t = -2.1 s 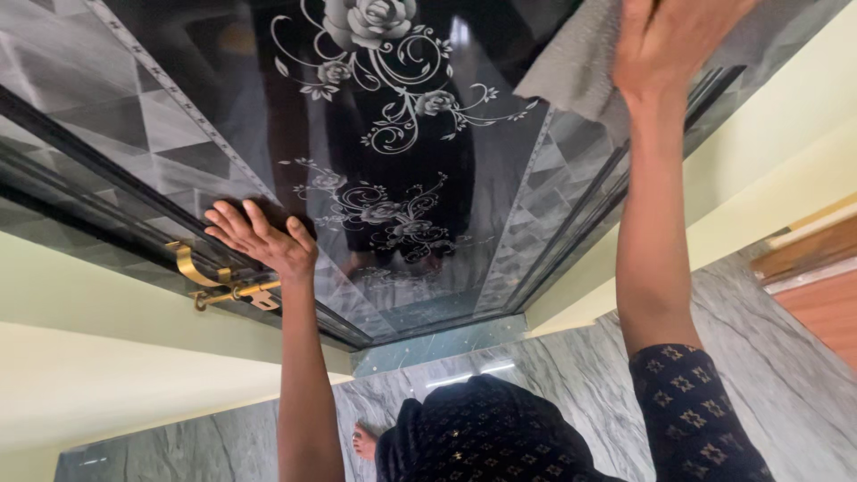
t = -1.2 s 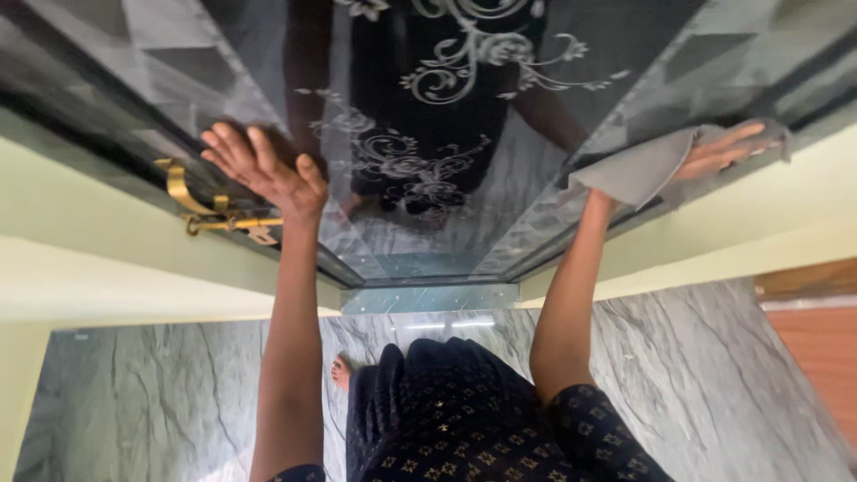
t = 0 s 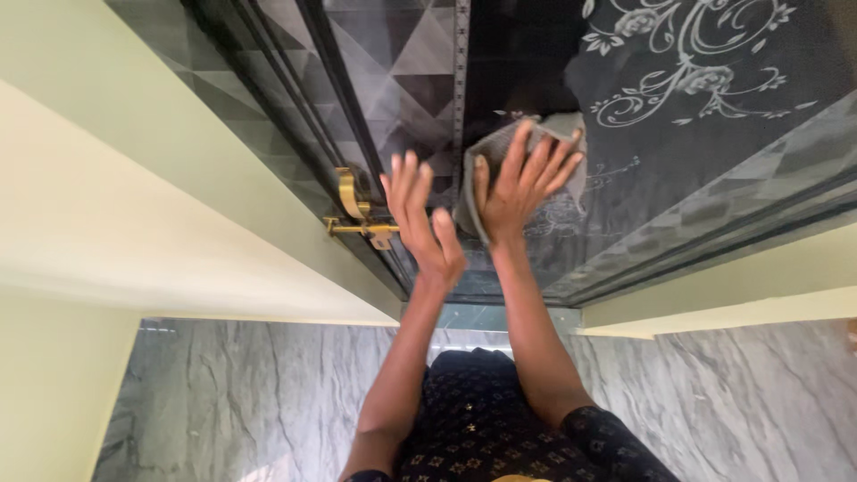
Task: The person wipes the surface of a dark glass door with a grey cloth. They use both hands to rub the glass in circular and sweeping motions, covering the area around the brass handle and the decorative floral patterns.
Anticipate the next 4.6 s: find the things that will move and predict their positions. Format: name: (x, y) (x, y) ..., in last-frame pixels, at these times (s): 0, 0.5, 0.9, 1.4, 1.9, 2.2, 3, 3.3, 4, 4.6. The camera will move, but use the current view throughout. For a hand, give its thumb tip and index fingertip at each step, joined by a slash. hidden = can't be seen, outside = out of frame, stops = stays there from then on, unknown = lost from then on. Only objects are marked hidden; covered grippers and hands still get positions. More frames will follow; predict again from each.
grey cleaning cloth: (520, 163) (419, 150) (412, 153) (499, 135) (391, 74) (285, 95) (278, 110) (276, 117) (329, 164) (440, 199)
left hand: (447, 208)/(434, 169) (440, 205)/(423, 138) (477, 168)/(444, 124) (554, 153)/(567, 106) (477, 45)/outside (350, 59)/(285, 25) unknown
right hand: (478, 156)/(527, 124) (451, 155)/(463, 116) (592, 183)/(639, 160) (593, 189)/(637, 163) (596, 188)/(644, 164) (595, 185)/(641, 164) (602, 192)/(654, 183) (642, 197)/(707, 194) (667, 147)/(739, 130) (695, 130)/(703, 120)

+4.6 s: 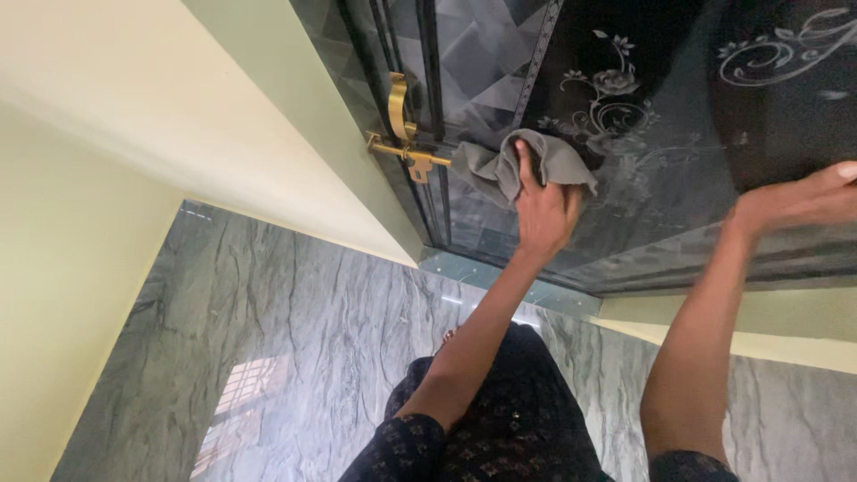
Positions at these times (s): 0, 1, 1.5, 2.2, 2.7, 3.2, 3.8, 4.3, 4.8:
grey cleaning cloth: (525, 165) (539, 175) (482, 192) (498, 195) (526, 192) (660, 169) (802, 210) outside outside
left hand: (576, 186)/(563, 156) (568, 202)/(564, 172) (513, 197)/(475, 178) (543, 197)/(490, 182) (581, 195)/(513, 169) (674, 210)/(703, 166) (747, 240)/(802, 204) (827, 131)/(840, 88) (802, 107)/(815, 60)

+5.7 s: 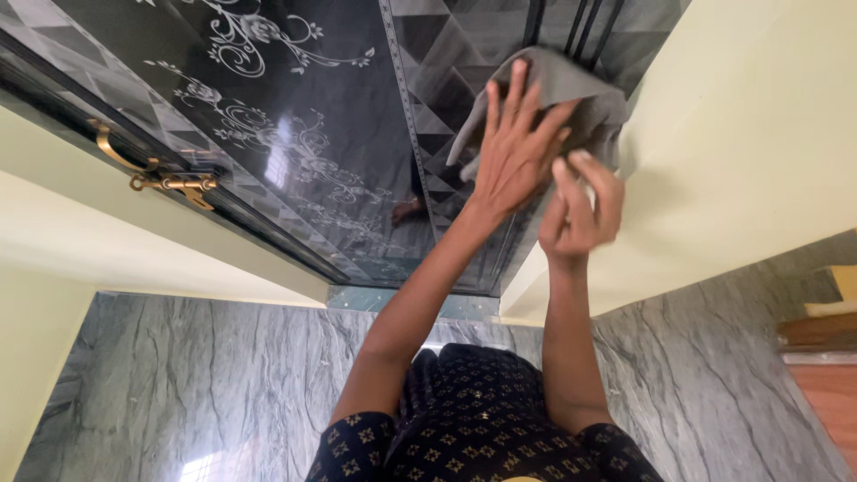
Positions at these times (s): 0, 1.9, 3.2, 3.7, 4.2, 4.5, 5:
grey cleaning cloth: (542, 114) (596, 5) hidden (125, 83) (261, 106) (327, 152) (408, 180)
left hand: (568, 132)/(576, 91) outside unknown
right hand: (566, 181)/(557, 160) (585, 186)/(581, 163) (442, 180)/(499, 147) (397, 193)/(433, 159) (291, 164)/(294, 116) (287, 131)/(320, 94) (415, 166)/(415, 137)

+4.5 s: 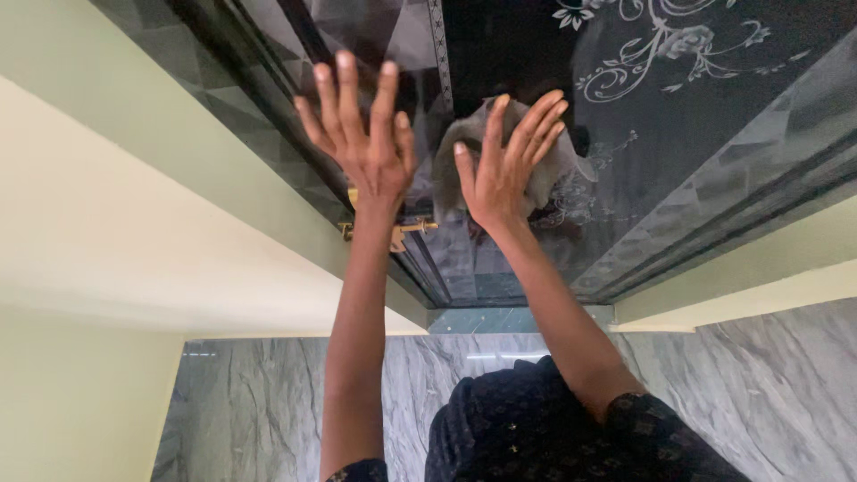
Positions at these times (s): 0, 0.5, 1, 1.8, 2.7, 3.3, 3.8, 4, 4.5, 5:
grey cleaning cloth: (509, 158) (572, 174) (522, 139) (598, 172) (738, 142) (645, 43) (831, 20) outside (712, 18) (832, 1)
left hand: (398, 113)/(393, 72) (392, 105)/(379, 66) (387, 103)/(376, 67) (391, 101)/(379, 64) (430, 137)/(380, 113) (455, 152)/(399, 137) stops
right hand: (465, 145)/(504, 103) (576, 159)/(581, 130) (456, 148)/(461, 113) (548, 162)/(592, 126) (679, 136)/(739, 89) (573, 60)/outside unknown

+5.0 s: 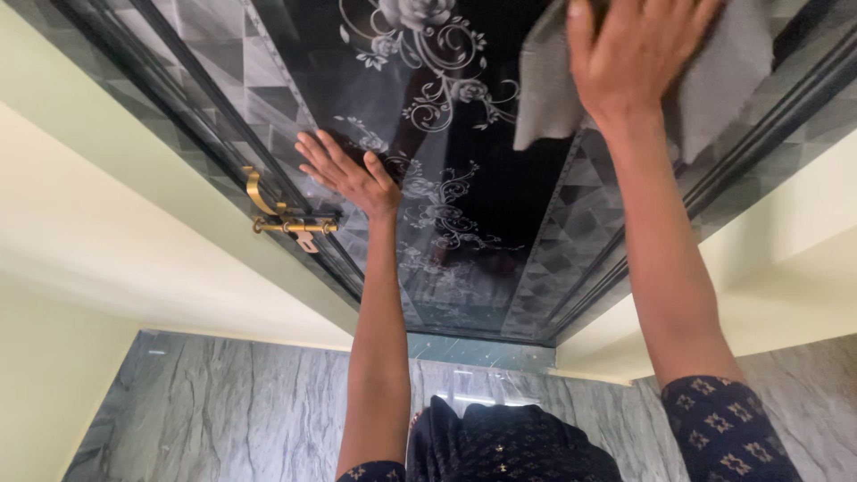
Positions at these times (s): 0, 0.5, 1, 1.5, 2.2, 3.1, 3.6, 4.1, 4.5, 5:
grey cleaning cloth: (643, 64) (537, 67) (371, 77) (314, 101) (360, 182) (521, 201) (621, 205) (733, 183) (753, 199) (626, 216)
left hand: (365, 152)/(318, 132) (375, 152)/(327, 134) (305, 175)/(272, 152) (301, 190)/(278, 166) (299, 201)/(281, 175) (302, 202)/(284, 171) (301, 198)/(282, 170) (298, 191)/(274, 160) (331, 192)/(304, 168) (347, 195)/(313, 170)
right hand: (582, 9)/outside (467, 50)/outside (307, 52)/outside (260, 90)/(252, 37) (326, 195)/(304, 164) (473, 196)/(491, 161) (566, 206)/(577, 173) (679, 165)/(727, 129) (721, 172)/(795, 152) (598, 208)/(637, 196)

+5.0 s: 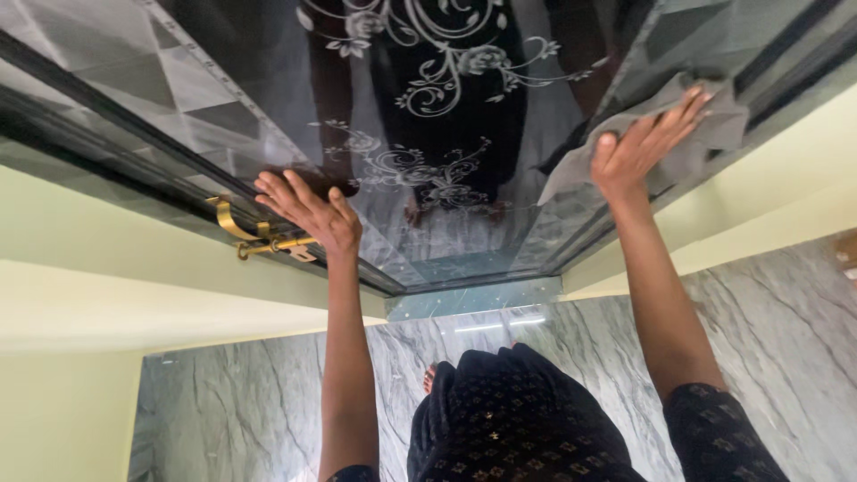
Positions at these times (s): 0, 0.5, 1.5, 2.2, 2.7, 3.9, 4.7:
grey cleaning cloth: (649, 138) (535, 156) (358, 180) (352, 158) (446, 163) (749, 84) (659, 150)
left hand: (332, 188)/(286, 170) (335, 201)/(294, 173) (340, 224)/(286, 199) (339, 223)/(284, 194) (340, 211)/(289, 186) (333, 203)/(289, 174) (331, 206)/(285, 179)
right hand: (613, 135)/(661, 113) (486, 164)/(513, 127) (324, 192)/(304, 165) (318, 172)/(307, 134) (405, 173)/(424, 132) (688, 77)/(758, 13) (628, 146)/(689, 123)

